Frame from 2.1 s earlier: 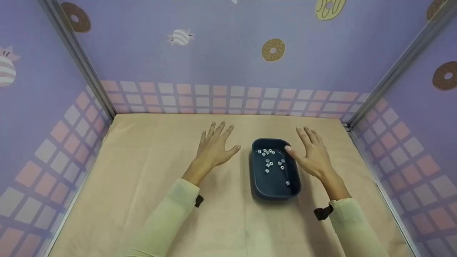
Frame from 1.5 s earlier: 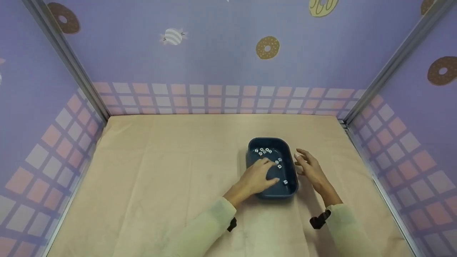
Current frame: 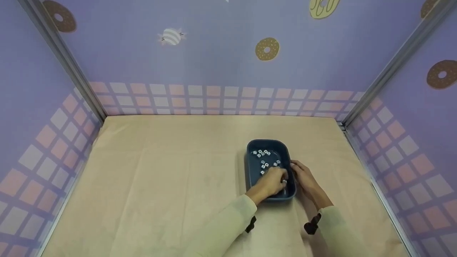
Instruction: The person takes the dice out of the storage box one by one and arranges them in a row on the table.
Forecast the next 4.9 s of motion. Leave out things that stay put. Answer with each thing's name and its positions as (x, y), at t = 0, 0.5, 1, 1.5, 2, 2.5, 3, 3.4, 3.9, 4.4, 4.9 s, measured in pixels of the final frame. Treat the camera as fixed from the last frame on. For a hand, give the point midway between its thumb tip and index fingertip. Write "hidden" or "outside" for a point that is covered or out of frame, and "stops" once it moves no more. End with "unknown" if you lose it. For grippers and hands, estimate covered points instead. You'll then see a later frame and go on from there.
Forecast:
small white die: (284, 181) (264, 156) (239, 171) (236, 177) (237, 176) hidden hidden hidden hidden hidden hidden
left hand: (284, 177) (263, 153) (238, 168) (235, 174) (236, 173) (251, 160) (265, 163) (264, 167) (262, 169) (261, 170) (264, 163)

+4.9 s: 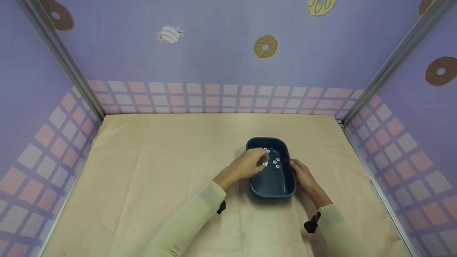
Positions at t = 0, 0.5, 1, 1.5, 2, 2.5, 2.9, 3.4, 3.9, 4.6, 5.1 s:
small white die: (265, 163) (232, 171) stops
small white die: (263, 164) (263, 164) (263, 164) (263, 164) (263, 164) (263, 164) (263, 164) (263, 164) (263, 166) (265, 164) (258, 152)
left hand: (263, 161) (232, 168) (232, 172) (234, 171) (235, 170) (248, 155) (265, 157) (263, 160) (259, 163) (262, 161) (257, 150)

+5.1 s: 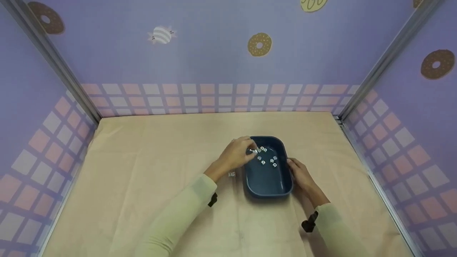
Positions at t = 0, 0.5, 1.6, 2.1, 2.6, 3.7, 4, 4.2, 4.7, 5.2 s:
small white die: (255, 151) (227, 171) (227, 175) stops
small white die: (263, 162) (263, 162) (263, 162) (263, 162) (263, 162) (263, 164) (263, 165) (263, 166) (262, 153) (226, 170)
left hand: (253, 149) (225, 168) (225, 172) (231, 161) (260, 156) (260, 160) (260, 161) (259, 161) (260, 151) (225, 167)

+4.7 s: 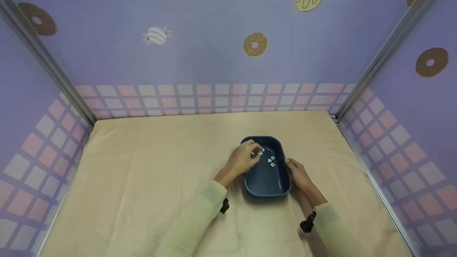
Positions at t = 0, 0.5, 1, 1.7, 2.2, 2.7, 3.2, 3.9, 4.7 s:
small white die: (260, 153) (224, 170) (221, 176) hidden hidden hidden hidden (221, 176) (221, 176)
small white die: (257, 158) (257, 158) (257, 158) (257, 158) (257, 158) (257, 158) (257, 161) (253, 152) (217, 176)
left hand: (258, 151) (222, 168) (220, 173) (246, 155) (258, 151) (255, 154) (253, 157) (250, 147) (215, 174)

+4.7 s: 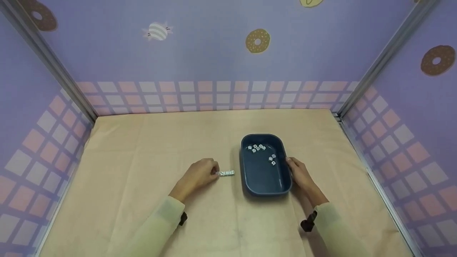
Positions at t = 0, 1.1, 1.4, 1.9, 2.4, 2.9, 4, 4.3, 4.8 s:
small white die: (273, 163) (273, 163) (273, 163) (273, 163) (274, 163) (276, 164) (212, 168) (214, 171) (214, 173)
left hand: (216, 171) (233, 157) (256, 156) (270, 159) (271, 161) (273, 161) (211, 167) (213, 170) (213, 171)

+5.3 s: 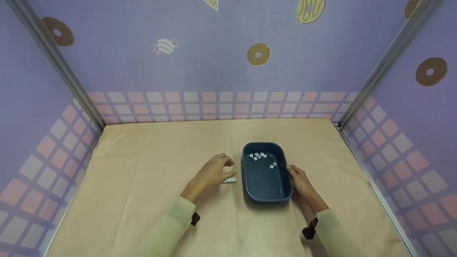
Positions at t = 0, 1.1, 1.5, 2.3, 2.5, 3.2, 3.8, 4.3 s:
small white die: (271, 166) (271, 166) (272, 170) (229, 167) (215, 173) (214, 180) (214, 180) hidden
left hand: (231, 166) (270, 161) (270, 165) (228, 164) (215, 171) (212, 178) (212, 179) (228, 164)

